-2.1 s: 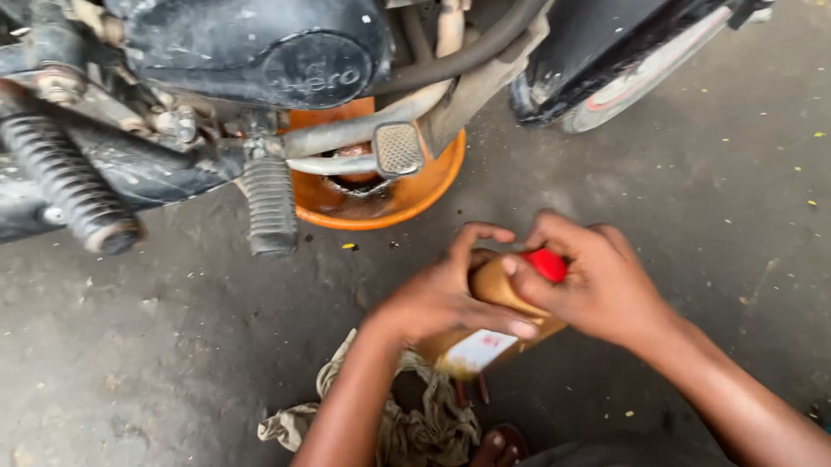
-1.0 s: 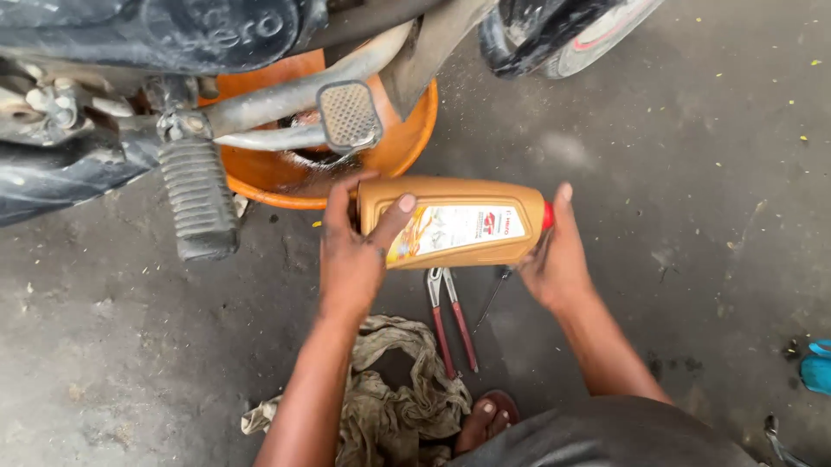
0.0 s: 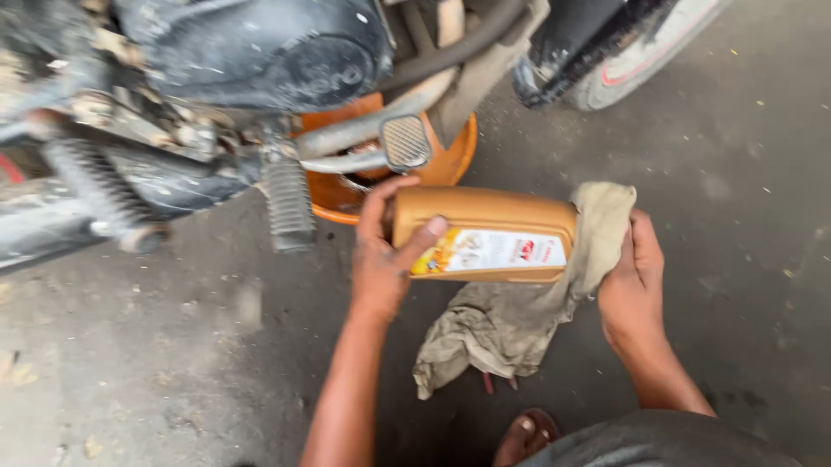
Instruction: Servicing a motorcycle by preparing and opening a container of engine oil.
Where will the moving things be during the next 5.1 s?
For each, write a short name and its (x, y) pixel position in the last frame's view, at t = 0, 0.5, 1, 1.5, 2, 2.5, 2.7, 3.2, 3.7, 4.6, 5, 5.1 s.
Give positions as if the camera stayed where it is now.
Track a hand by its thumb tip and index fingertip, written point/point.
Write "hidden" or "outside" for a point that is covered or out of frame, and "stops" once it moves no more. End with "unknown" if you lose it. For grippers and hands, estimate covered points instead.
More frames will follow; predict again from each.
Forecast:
golden oil bottle with red cap: (483, 236) (491, 247) (443, 245) (420, 308) (452, 251) (447, 260) (437, 257) (401, 262) (406, 264) (413, 264) stops
dirty beige rag: (513, 311) (500, 316) (499, 313) (523, 297) (530, 349) stops
thin metal dipstick with black knob: (527, 309) (527, 309) (527, 309) (527, 309) (527, 309) (557, 264) (529, 261) (429, 251) (431, 250) (447, 248) (473, 264) (462, 260)
left hand: (441, 226)/(413, 182) (464, 244)/(430, 203) (416, 217)/(395, 201) (498, 338)/(497, 241) (476, 266)/(445, 202) (456, 229)/(439, 215) (446, 223)/(430, 209) (407, 229)/(388, 206) (393, 215)/(404, 198) (401, 215)/(413, 199) (416, 222)/(421, 209) (414, 221)/(419, 207)
right hand: (617, 229)/(603, 209) (593, 213)/(565, 209) (581, 234)/(561, 227) (536, 280)/(527, 277) (593, 350)/(588, 318) (559, 279)/(554, 271) (499, 268)/(489, 250) (438, 258)/(425, 240) (425, 249)/(426, 251) (434, 244)/(431, 257) (446, 241)/(452, 268) (439, 242)/(443, 270)

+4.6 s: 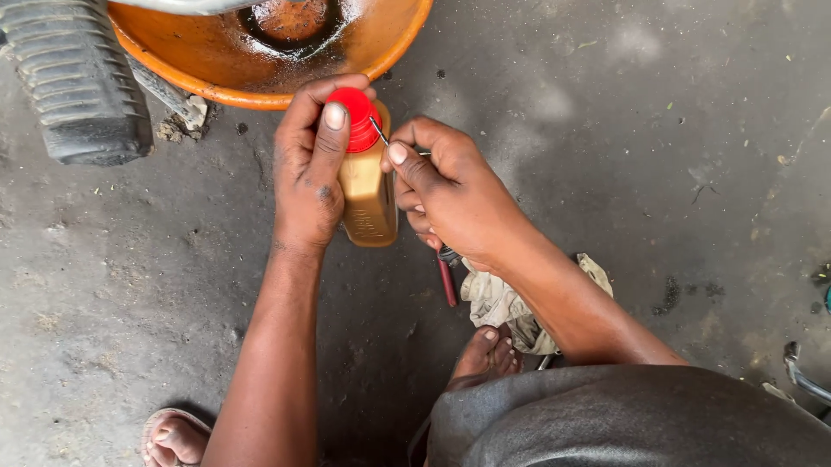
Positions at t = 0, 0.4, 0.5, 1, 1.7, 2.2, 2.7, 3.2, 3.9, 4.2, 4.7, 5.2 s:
golden oil bottle with red cap: (366, 179) (376, 177) (374, 180) (377, 181) (383, 213) (388, 183) (370, 173) (375, 165) (379, 166) (381, 169) (392, 167) (392, 162)
thin metal dipstick with black knob: (393, 149) (438, 179) (418, 173) (407, 154) (544, 107) (433, 138) (482, 202) (436, 140) (433, 134) (420, 127) (449, 146) (452, 136)
left hand: (339, 105)/(359, 80) (363, 115)/(373, 94) (361, 113)/(370, 93) (362, 112)/(376, 96) (467, 189)/(458, 175) (355, 95)/(390, 105) (308, 75)/(354, 88) (313, 69)/(349, 88) (324, 68)/(358, 80) (333, 73)/(353, 90) (343, 77)/(354, 90) (342, 75)/(351, 86)
right hand: (393, 148)/(391, 167) (410, 142)/(420, 182) (400, 145)/(407, 186) (402, 147)/(410, 187) (499, 79)/(490, 115) (412, 142)/(414, 170) (482, 160)/(446, 173) (425, 169)/(400, 121) (430, 169)/(413, 136) (440, 173)/(415, 141) (429, 165)/(412, 137) (425, 156)/(412, 130)

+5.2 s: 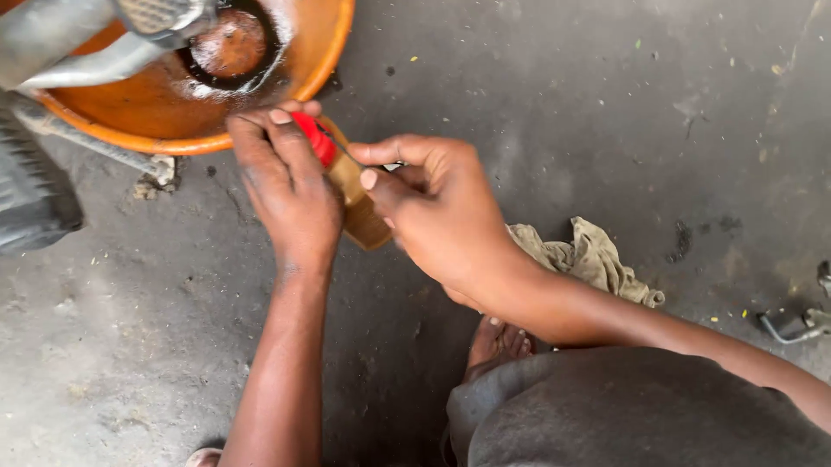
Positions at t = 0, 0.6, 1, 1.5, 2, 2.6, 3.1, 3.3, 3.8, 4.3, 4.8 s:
golden oil bottle with red cap: (349, 185) (350, 192) (391, 183) (481, 227) (418, 210) (330, 181) (307, 187) (305, 190) (303, 193) (310, 203) (348, 215)
thin metal dipstick with black knob: (364, 166) (368, 171) (386, 103) (653, 143) (536, 150) (383, 174) (346, 171) (344, 170) (336, 170) (312, 159) (358, 191)
left hand: (277, 113)/(291, 120) (287, 107)/(293, 131) (376, 162)/(355, 152) (524, 271)/(511, 201) (438, 266)/(417, 145) (365, 183)/(311, 113) (327, 180)/(281, 127) (327, 178)/(282, 129) (324, 175)/(281, 130) (328, 180)/(292, 137) (353, 187)/(317, 137)
right hand: (370, 177)/(352, 154) (391, 191)/(355, 159) (396, 157)/(378, 129) (631, 147)/(633, 115) (553, 161)/(538, 148) (401, 201)/(378, 176) (365, 187)/(338, 160) (363, 183)/(338, 159) (366, 187)/(334, 161) (379, 200)/(335, 161) (374, 187)/(353, 170)

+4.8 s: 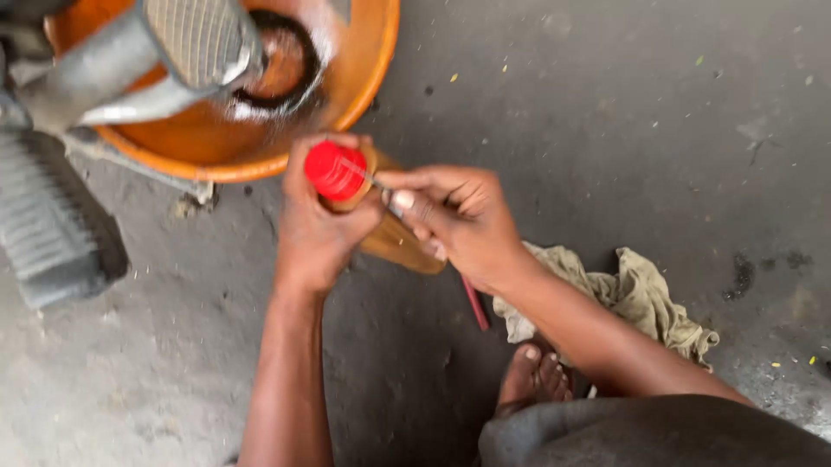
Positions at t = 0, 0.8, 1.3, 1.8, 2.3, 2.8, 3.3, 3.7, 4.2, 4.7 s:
golden oil bottle with red cap: (374, 214) (382, 213) (382, 220) (391, 212) (397, 197) (409, 194) (452, 183) (412, 197) (400, 218) (386, 199)
thin metal dipstick with black knob: (384, 189) (369, 182) (398, 221) (405, 211) (413, 199) (426, 207) (455, 115) (450, 158) (407, 174) (410, 132)
left hand: (380, 185)/(345, 135) (393, 181)/(361, 152) (398, 214)/(374, 173) (407, 194)/(374, 152) (324, 152)/(370, 138) (345, 148)/(372, 142) (435, 168)/(438, 179) (345, 140)/(381, 155) (346, 139)/(387, 157) (365, 177)/(333, 158)
right hand: (400, 186)/(380, 169) (403, 196)/(412, 194) (416, 206)/(424, 225) (428, 209)/(432, 213) (428, 219)/(407, 174) (450, 225)/(420, 183) (458, 171)/(459, 116) (459, 187)/(452, 154) (417, 191)/(405, 166) (417, 140)/(402, 121)

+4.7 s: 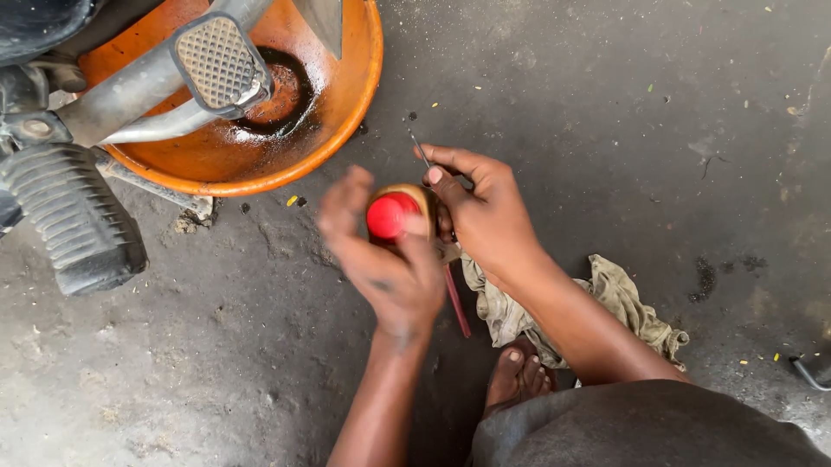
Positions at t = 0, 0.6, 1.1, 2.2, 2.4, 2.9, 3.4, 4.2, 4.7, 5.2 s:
golden oil bottle with red cap: (405, 221) (358, 212) (367, 208) (376, 216) (378, 217) (398, 210) (368, 217) (367, 202) (374, 205) (387, 199)
red-handled slip-joint pliers: (453, 285) (453, 285) (453, 285) (453, 285) (453, 285) (453, 285) (442, 268) (473, 232) (438, 240) (454, 239)
thin metal dipstick with black knob: (426, 162) (393, 207) (395, 206) (417, 187) (425, 199) (459, 195) (519, 190) stops
left hand: (388, 202)/(357, 186) (380, 194)/(331, 160) (396, 175)/(343, 165) (399, 221)/(374, 170) (403, 231)/(383, 173) (425, 226)/(403, 160) (394, 208)/(355, 136) (390, 198)/(351, 140) (407, 204)/(365, 138) (420, 201)/(376, 132)
right hand: (429, 170)/(413, 154) (406, 223)/(384, 197) (406, 217)/(386, 201) (436, 192)/(404, 191) (431, 222)/(405, 211) (474, 202)/(470, 204) (425, 278)/(440, 254) (475, 262)/(492, 258) (455, 252)/(457, 252) (481, 248)/(486, 251)

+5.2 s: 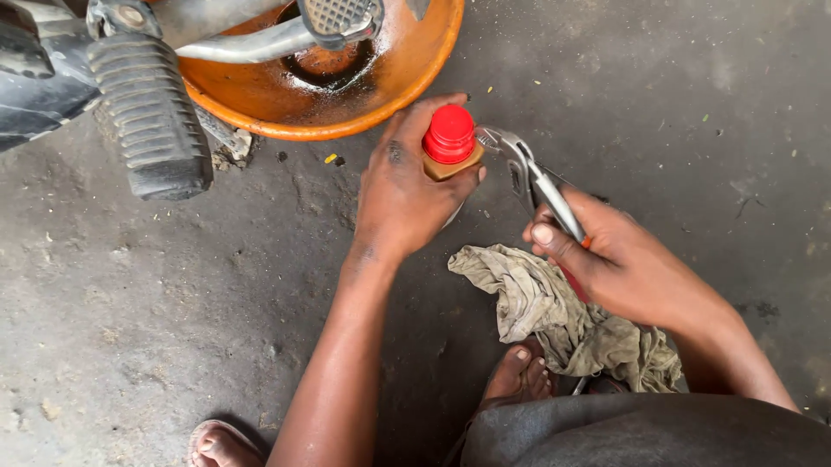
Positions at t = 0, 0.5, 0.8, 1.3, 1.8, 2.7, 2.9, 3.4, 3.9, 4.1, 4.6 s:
golden oil bottle with red cap: (449, 162) (451, 158) (452, 156) (451, 156) (437, 160) (450, 162) (444, 165) (436, 171) (445, 163) (449, 154) (484, 174)
red-handled slip-joint pliers: (552, 208) (548, 213) (546, 210) (530, 209) (535, 252) (564, 248) (560, 249) (561, 247) (561, 238) (567, 231) (567, 210)
left hand: (482, 170)/(456, 87) (483, 152)/(456, 114) (497, 146)/(453, 115) (498, 140)/(452, 115) (464, 139)/(435, 92) (477, 167)/(459, 120) (472, 163)/(456, 118) (458, 161)/(444, 121) (469, 160)/(452, 119) (470, 153)/(452, 110) (503, 171)/(460, 105)
right hand: (537, 231)/(537, 235) (534, 240)/(544, 251) (528, 237)/(552, 244) (517, 233)/(548, 252) (540, 236)/(522, 272) (562, 206)/(550, 256) (556, 207)/(542, 258) (559, 205)/(545, 264) (543, 196)/(541, 249) (541, 194)/(535, 245) (545, 178)/(507, 195)

